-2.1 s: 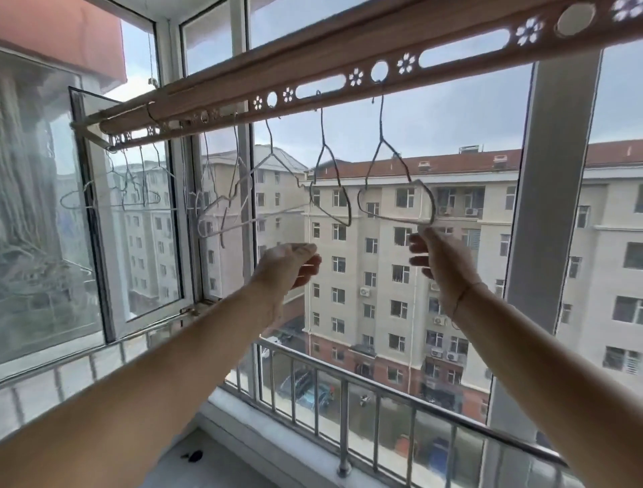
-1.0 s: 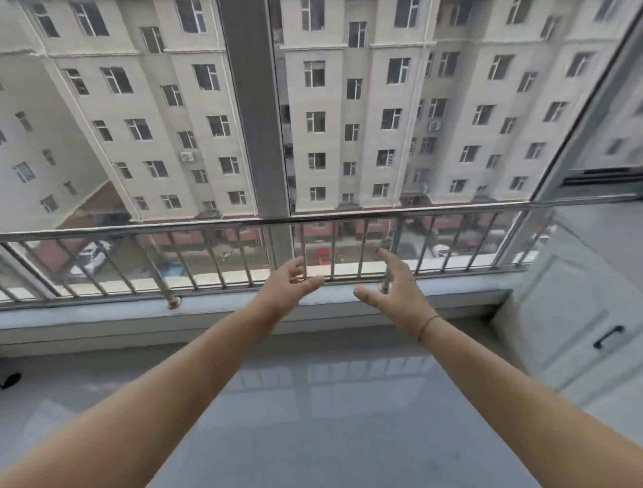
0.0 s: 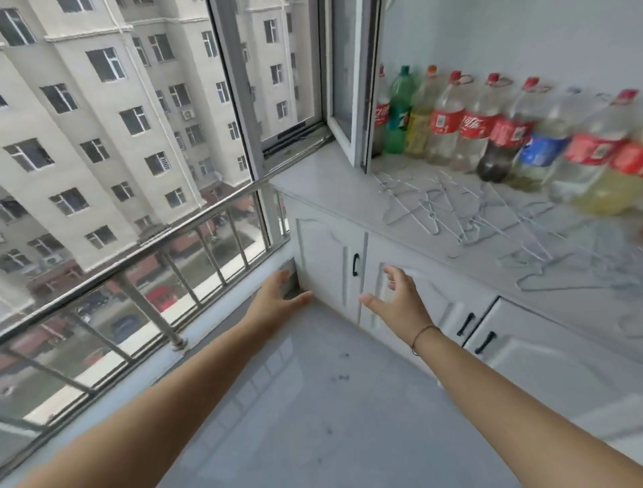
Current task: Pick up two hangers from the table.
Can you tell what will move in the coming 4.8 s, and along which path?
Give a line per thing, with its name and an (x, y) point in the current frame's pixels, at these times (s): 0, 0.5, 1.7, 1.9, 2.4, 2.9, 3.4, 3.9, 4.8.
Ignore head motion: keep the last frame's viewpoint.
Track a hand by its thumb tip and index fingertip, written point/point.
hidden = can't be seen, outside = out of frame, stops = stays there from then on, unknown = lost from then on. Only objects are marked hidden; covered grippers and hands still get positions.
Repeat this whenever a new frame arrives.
teal wire hanger: hidden (459, 207) (458, 211) (466, 200) (475, 197) (492, 200) (493, 174) (462, 172) (420, 195)
lilac-pink wire hanger: (464, 206) (464, 206) (464, 206) (464, 206) (464, 206) (504, 217) (514, 216) (506, 215) (456, 191)
left hand: (311, 295)/(292, 273) (397, 231)/(383, 217) (435, 213)/(434, 219) (420, 190)/(432, 201) (488, 208)/(488, 211) (490, 200)/(493, 204) (492, 185)/(499, 184) (463, 166)/(469, 164) (410, 165)/(410, 163)
right hand: (362, 294)/(382, 266) (449, 244)/(468, 234) (472, 235)/(472, 235) (477, 222)/(477, 220) (485, 210)/(484, 209) (498, 227)/(499, 232) (513, 210)/(508, 216) (514, 201)/(506, 198) (462, 162)/(453, 160)

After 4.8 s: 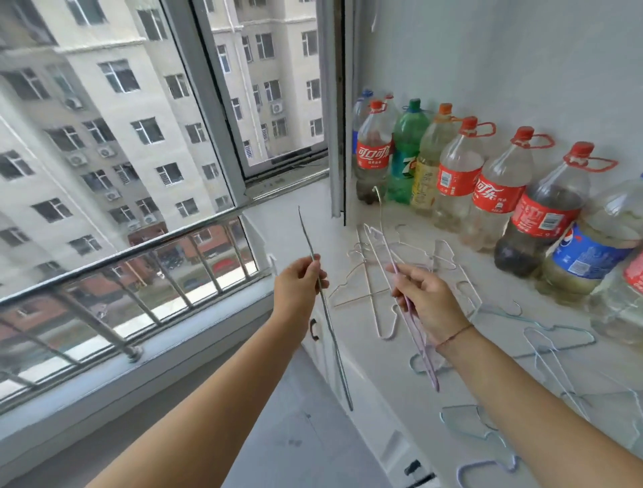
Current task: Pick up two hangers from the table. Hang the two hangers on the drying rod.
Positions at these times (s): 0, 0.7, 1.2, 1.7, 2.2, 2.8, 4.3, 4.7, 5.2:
teal wire hanger: (323, 307) outside hidden hidden hidden hidden hidden hidden hidden
lilac-pink wire hanger: (402, 302) outside hidden hidden hidden hidden hidden hidden hidden
left hand: (314, 263)/(321, 257) outside unknown
right hand: (394, 275)/(385, 266) outside unknown

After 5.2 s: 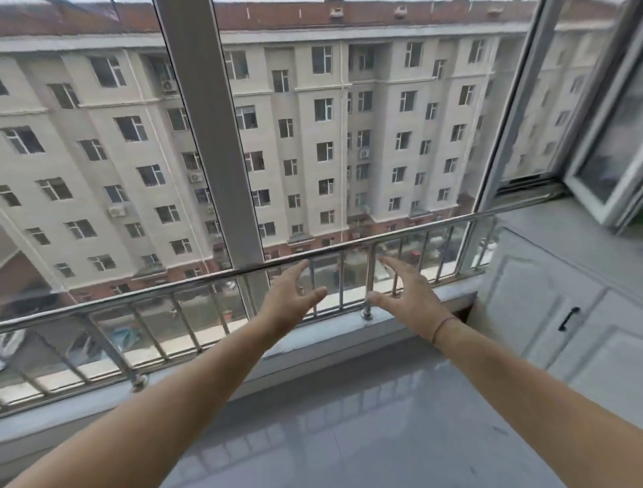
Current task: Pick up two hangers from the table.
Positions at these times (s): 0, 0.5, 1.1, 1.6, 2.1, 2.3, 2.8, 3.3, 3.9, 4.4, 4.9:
left hand: (328, 288)/(308, 258) (513, 305)/(479, 270) outside outside outside outside outside outside outside outside outside
right hand: (367, 289)/(380, 253) (564, 325)/(585, 291) outside outside outside outside outside outside outside outside outside

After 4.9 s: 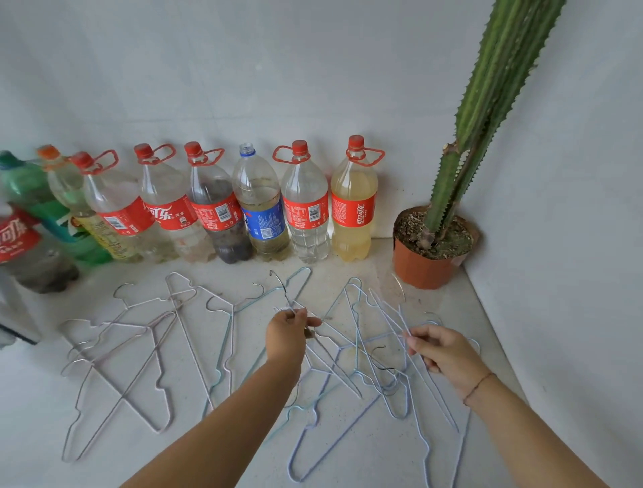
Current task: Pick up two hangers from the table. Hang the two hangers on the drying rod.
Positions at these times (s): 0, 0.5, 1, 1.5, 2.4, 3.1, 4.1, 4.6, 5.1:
pale blue wire hanger: (313, 342) (203, 412) outside hidden hidden hidden hidden hidden hidden
lavender-blue wire hanger: (412, 347) (288, 384) outside hidden hidden hidden hidden hidden hidden
left hand: (299, 309)/(307, 314) (160, 390)/(174, 379) outside unknown
right hand: (409, 339)/(405, 337) (282, 359)/(272, 362) outside unknown

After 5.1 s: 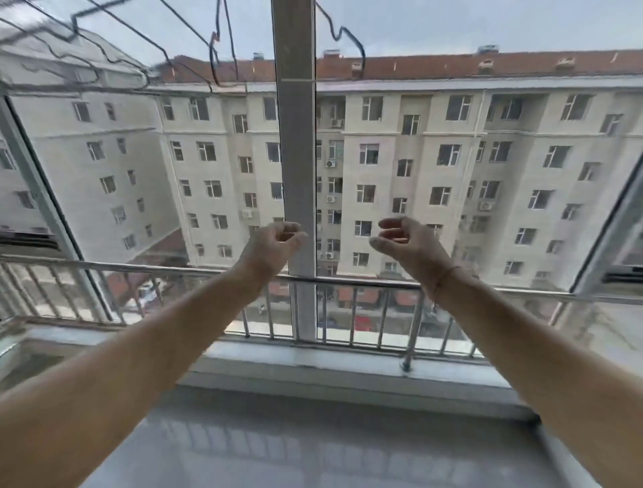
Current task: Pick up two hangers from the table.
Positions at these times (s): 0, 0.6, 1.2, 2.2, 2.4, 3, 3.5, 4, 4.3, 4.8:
left hand: (305, 236)/(303, 229) (507, 417)/(487, 382) outside outside outside outside outside outside outside outside
right hand: (371, 239)/(378, 226) (558, 445)/(571, 417) outside outside outside outside outside outside outside outside

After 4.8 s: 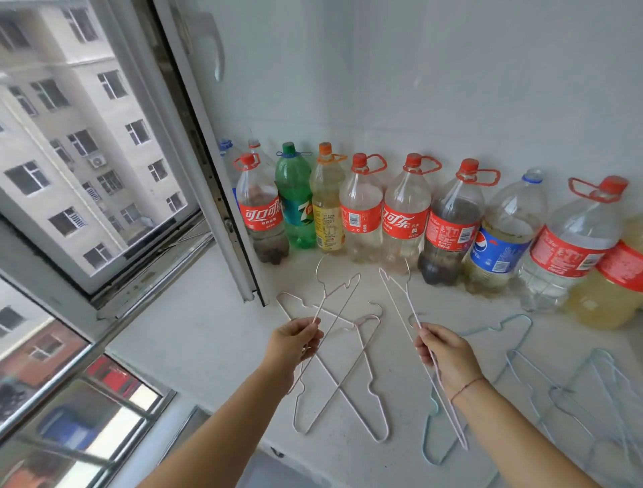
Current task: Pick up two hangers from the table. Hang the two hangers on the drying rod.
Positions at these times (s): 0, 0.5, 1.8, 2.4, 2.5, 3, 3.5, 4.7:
pale pink wire hanger: (323, 317) (270, 424) hidden hidden hidden hidden hidden hidden
pinkish-white wire hanger: (417, 337) (405, 388) hidden hidden hidden hidden hidden hidden
left hand: (318, 323)/(320, 325) (264, 418)/(272, 406) unknown
right hand: (420, 331)/(415, 328) (397, 364)/(393, 366) unknown

